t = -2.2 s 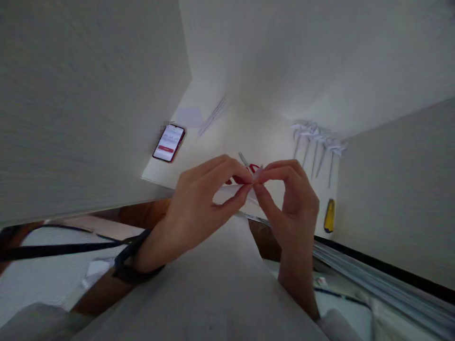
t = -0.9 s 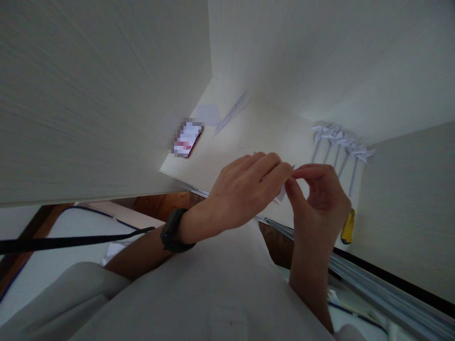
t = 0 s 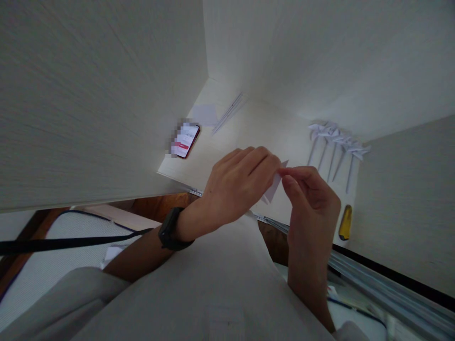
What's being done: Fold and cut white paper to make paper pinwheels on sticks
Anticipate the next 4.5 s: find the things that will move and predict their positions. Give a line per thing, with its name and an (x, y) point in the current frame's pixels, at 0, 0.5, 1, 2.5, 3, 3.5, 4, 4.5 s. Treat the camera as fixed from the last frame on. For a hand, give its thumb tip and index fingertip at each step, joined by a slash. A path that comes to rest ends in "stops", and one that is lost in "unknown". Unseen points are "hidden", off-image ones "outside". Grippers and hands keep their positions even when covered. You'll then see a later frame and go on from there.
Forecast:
folded white paper sheet: (274, 187) (265, 176) (265, 177) (284, 234) (278, 233) stops
left hand: (275, 167)/(272, 171) (263, 159)/(267, 162) (261, 161)/(268, 164) (291, 201)/(282, 200) (282, 197)/(276, 198) (284, 195)/(272, 196) (288, 197)/(270, 196) (289, 198)/(268, 186)
right hand: (283, 176)/(280, 173) (273, 181)/(271, 163) (273, 183)/(270, 166) (280, 196)/(287, 201) (275, 194)/(280, 198) (274, 191)/(280, 195) (275, 191)/(279, 195) (276, 190)/(278, 192)

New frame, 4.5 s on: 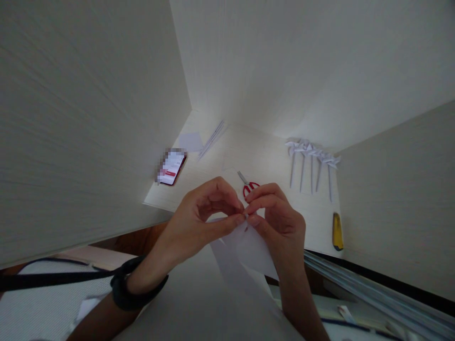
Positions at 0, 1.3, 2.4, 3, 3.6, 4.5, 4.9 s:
folded white paper sheet: (245, 254) (245, 252) (239, 167) (242, 165) (234, 162) (235, 171) (236, 189)
left hand: (253, 220)/(236, 210) (252, 215)/(242, 207) (237, 160)/(238, 158) (242, 160)/(240, 159) (237, 157)/(234, 157) (234, 166)/(233, 165) (231, 176)/(230, 175)
right hand: (245, 212)/(245, 214) (249, 211)/(248, 213) (239, 158)/(239, 157) (242, 157)/(242, 158) (236, 156)/(236, 156) (237, 159)/(236, 160) (245, 172)/(243, 173)

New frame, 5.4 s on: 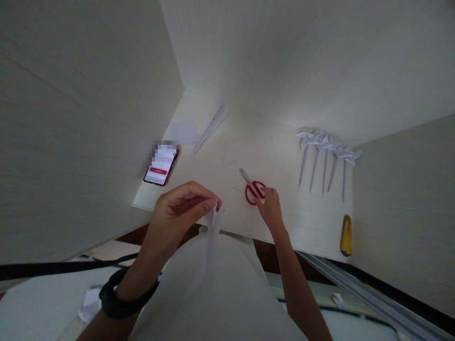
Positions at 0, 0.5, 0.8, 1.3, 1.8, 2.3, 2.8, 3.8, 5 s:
red-handled scissors: (252, 186) (252, 185) (260, 181) (253, 218) (239, 223) (239, 229) (240, 234) (241, 239) (244, 241)
folded white paper sheet: (212, 246) (215, 256) (219, 267) (216, 294) (211, 310) (212, 310) (214, 314) (208, 318) (207, 321)
left hand: (216, 200)/(215, 205) (221, 208)/(217, 211) (226, 219)/(221, 223) (222, 243)/(218, 245) (223, 252)/(214, 249) (216, 246)/(206, 243) (215, 252)/(210, 244) (218, 259)/(208, 247) (221, 255)/(211, 244)
right hand: (256, 196)/(259, 189) (254, 194)/(256, 189) (252, 194)/(257, 188) (228, 242)/(244, 214) (244, 237)/(236, 232) (249, 243)/(239, 237) (252, 248)/(241, 244) (247, 251)/(238, 247) (240, 250)/(242, 250)

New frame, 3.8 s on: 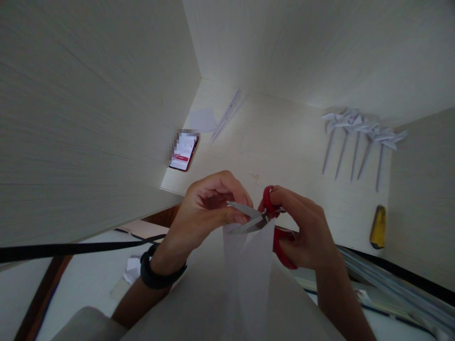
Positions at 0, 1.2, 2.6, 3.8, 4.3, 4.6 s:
red-handled scissors: (264, 217) (267, 219) (270, 185) (268, 187) (271, 181) (280, 203)
folded white paper sheet: (249, 265) (248, 267) (263, 247) (273, 242) (282, 235) (293, 256)
left hand: (254, 219)/(242, 211) (257, 217)/(245, 208) (260, 208)/(258, 212) (272, 218)/(273, 223) (269, 219)/(267, 222) (273, 230)/(272, 232)
right hand: (274, 225)/(266, 219) (267, 224)/(270, 222) (269, 188)/(272, 187) (268, 191)/(270, 187) (265, 187)/(270, 187) (267, 214)/(282, 210)

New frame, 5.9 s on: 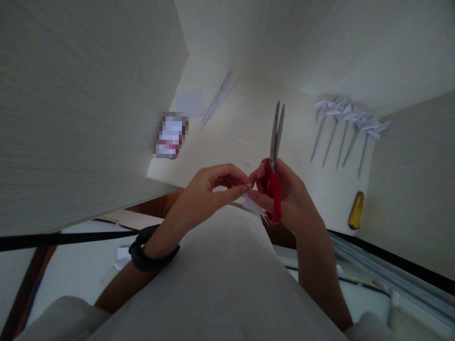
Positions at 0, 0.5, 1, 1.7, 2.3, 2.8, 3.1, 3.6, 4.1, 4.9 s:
red-handled scissors: (274, 166) (274, 167) (275, 169) (269, 171) (271, 168) (271, 170) (284, 165) (299, 167) (301, 170) (303, 168)
folded white paper sheet: (250, 202) (252, 202) (254, 206) (247, 204) (248, 200) (249, 198) (257, 204) (255, 223) (258, 218) (259, 224)
left hand: (252, 187)/(248, 189) (255, 188)/(252, 189) (251, 188)/(251, 192) (254, 187)/(245, 194) (250, 183)/(246, 191) (251, 185)/(245, 189) (250, 188)/(245, 193) (256, 197)/(252, 201) (258, 194)/(248, 199) (262, 194)/(252, 193)
right hand: (243, 196)/(260, 179) (246, 191)/(260, 178) (247, 197)/(260, 182) (244, 202)/(256, 185) (244, 194)/(258, 182) (245, 192)/(262, 180) (253, 189)/(267, 179) (258, 199)/(275, 181) (252, 197)/(274, 183) (255, 190)/(277, 180)

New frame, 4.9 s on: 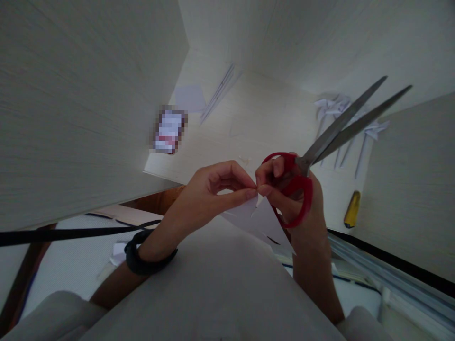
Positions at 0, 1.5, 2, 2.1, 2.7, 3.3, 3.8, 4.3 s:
red-handled scissors: (304, 165) (309, 166) (313, 167) (314, 168) (325, 174) (317, 173) (299, 184) (270, 194)
folded white paper sheet: (257, 221) (256, 217) (257, 219) (259, 220) (255, 222) (253, 208) (240, 219) (236, 216)
left hand: (261, 191)/(251, 190) (253, 190)/(249, 193) (257, 191)/(248, 193) (256, 193)/(248, 195) (251, 191)/(248, 192) (249, 189)/(250, 188) (245, 185)/(242, 189) (249, 188)/(243, 188)
right hand: (255, 187)/(277, 177) (252, 187)/(279, 181) (251, 190)/(281, 181) (249, 192)/(280, 183) (253, 188)/(285, 188) (253, 183)/(283, 182) (264, 196)/(281, 188) (259, 205)/(275, 199)

